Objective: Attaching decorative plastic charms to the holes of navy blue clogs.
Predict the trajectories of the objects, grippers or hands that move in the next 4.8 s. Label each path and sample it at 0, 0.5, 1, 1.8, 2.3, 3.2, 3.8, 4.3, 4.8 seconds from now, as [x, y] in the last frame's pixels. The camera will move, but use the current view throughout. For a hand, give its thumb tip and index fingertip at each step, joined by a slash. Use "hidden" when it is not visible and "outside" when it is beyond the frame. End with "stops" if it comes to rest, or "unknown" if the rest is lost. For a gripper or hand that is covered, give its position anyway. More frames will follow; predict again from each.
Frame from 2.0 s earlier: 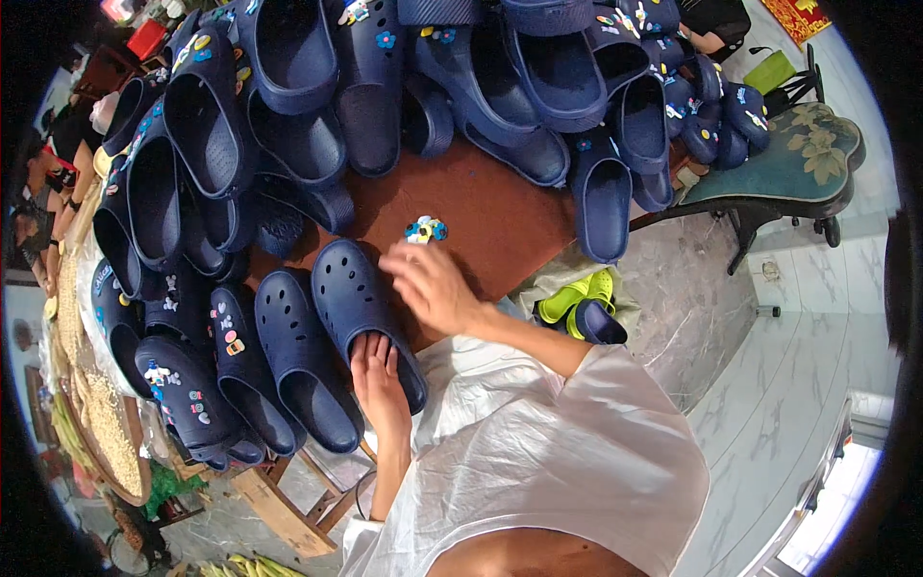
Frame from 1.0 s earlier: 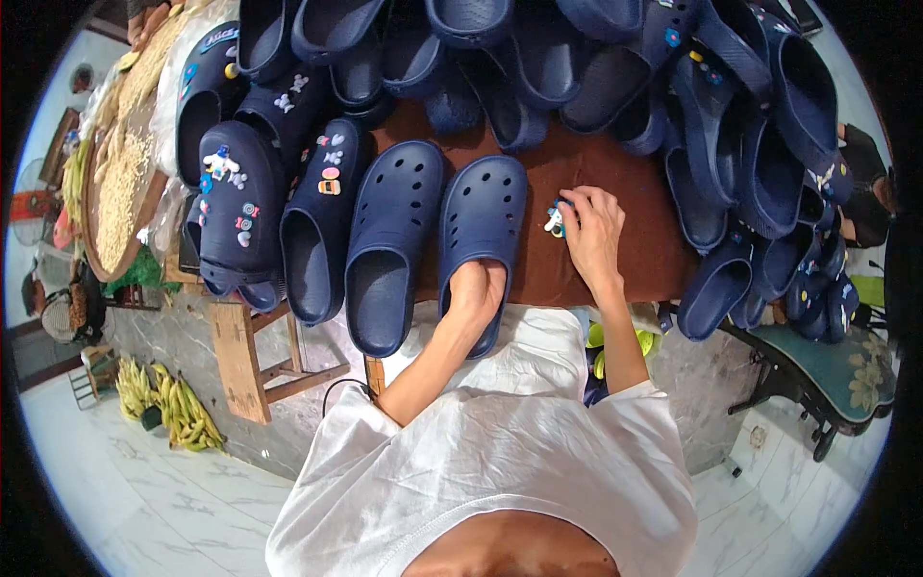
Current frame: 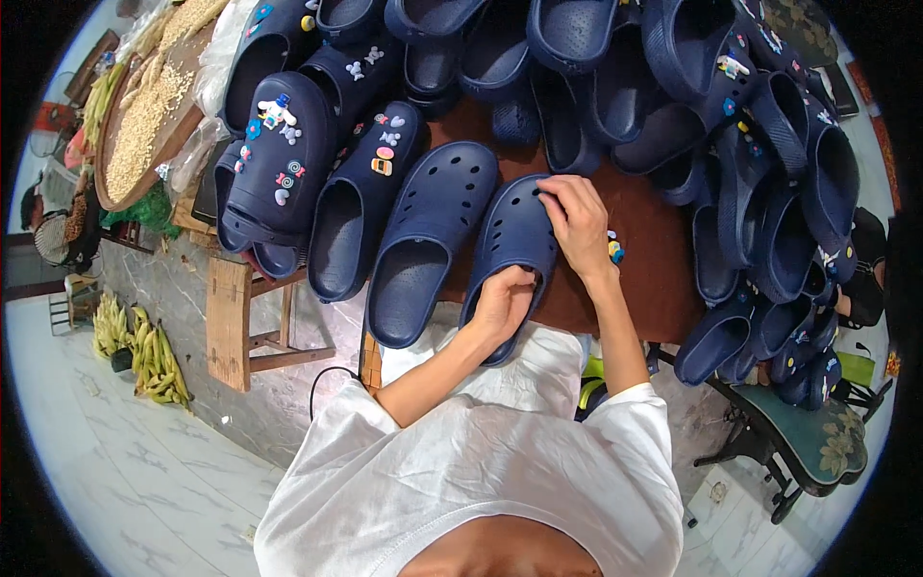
navy blue clog: [513, 257] [514, 255] [506, 278] [509, 287] [497, 304] [493, 289] [508, 264] [517, 268] [517, 268]
blue flower charm: [564, 213] [533, 192] [554, 232] [566, 251] [565, 270] [526, 248] [539, 205] [550, 201] [550, 201]
white cartoon dog charm: [588, 244] [588, 244] [588, 244] [588, 244] [588, 244] [588, 244] [588, 244] [586, 248] [608, 234]
left hand: [527, 274]/[523, 267] [529, 252]/[530, 254] [531, 310]/[527, 310] [523, 333]/[528, 299] [534, 360]/[527, 364] [488, 302]/[498, 290] [521, 285]/[527, 261] [481, 309]/[495, 282] [413, 254]/[424, 237]
right hand: [549, 196]/[548, 185] [541, 194]/[541, 181] [556, 239]/[551, 201] [567, 260]/[557, 211] [568, 275]/[550, 220] [524, 254]/[537, 218] [608, 230]/[605, 218] [595, 254]/[598, 233] [607, 240]/[612, 232]

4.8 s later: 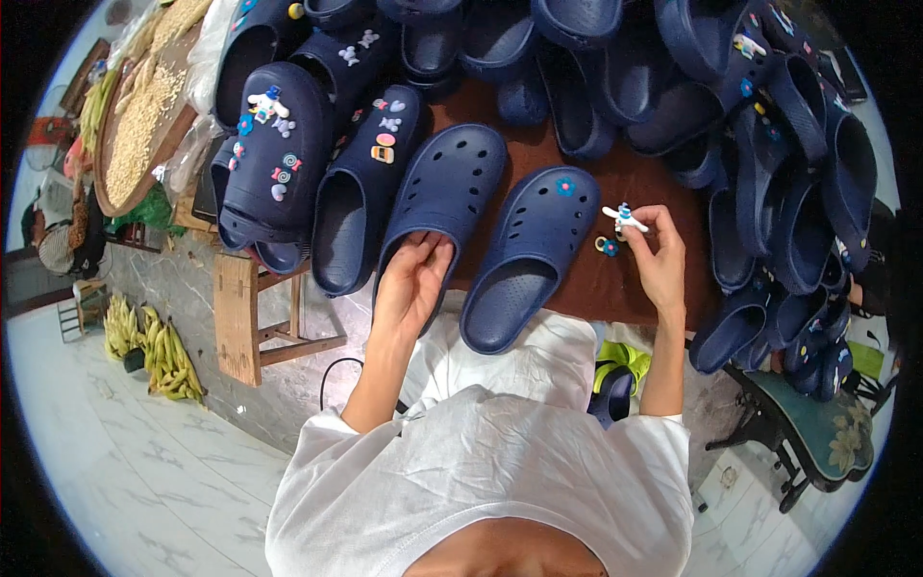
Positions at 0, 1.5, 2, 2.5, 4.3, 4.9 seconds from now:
navy blue clog: [436, 224] [428, 243] [426, 246] [429, 241] [446, 240] [446, 243]
white cartoon dog charm: [625, 219] [471, 171] [470, 175] [470, 170] stops
blue flower charm: [609, 247] [609, 247] [609, 247] [609, 247] [607, 248] [576, 250]
right hand: [623, 225]/[629, 218] [479, 171]/[480, 134] [483, 175]/[482, 138] [489, 179]/[489, 154] [612, 252]/[616, 243] [581, 246]/[575, 235]

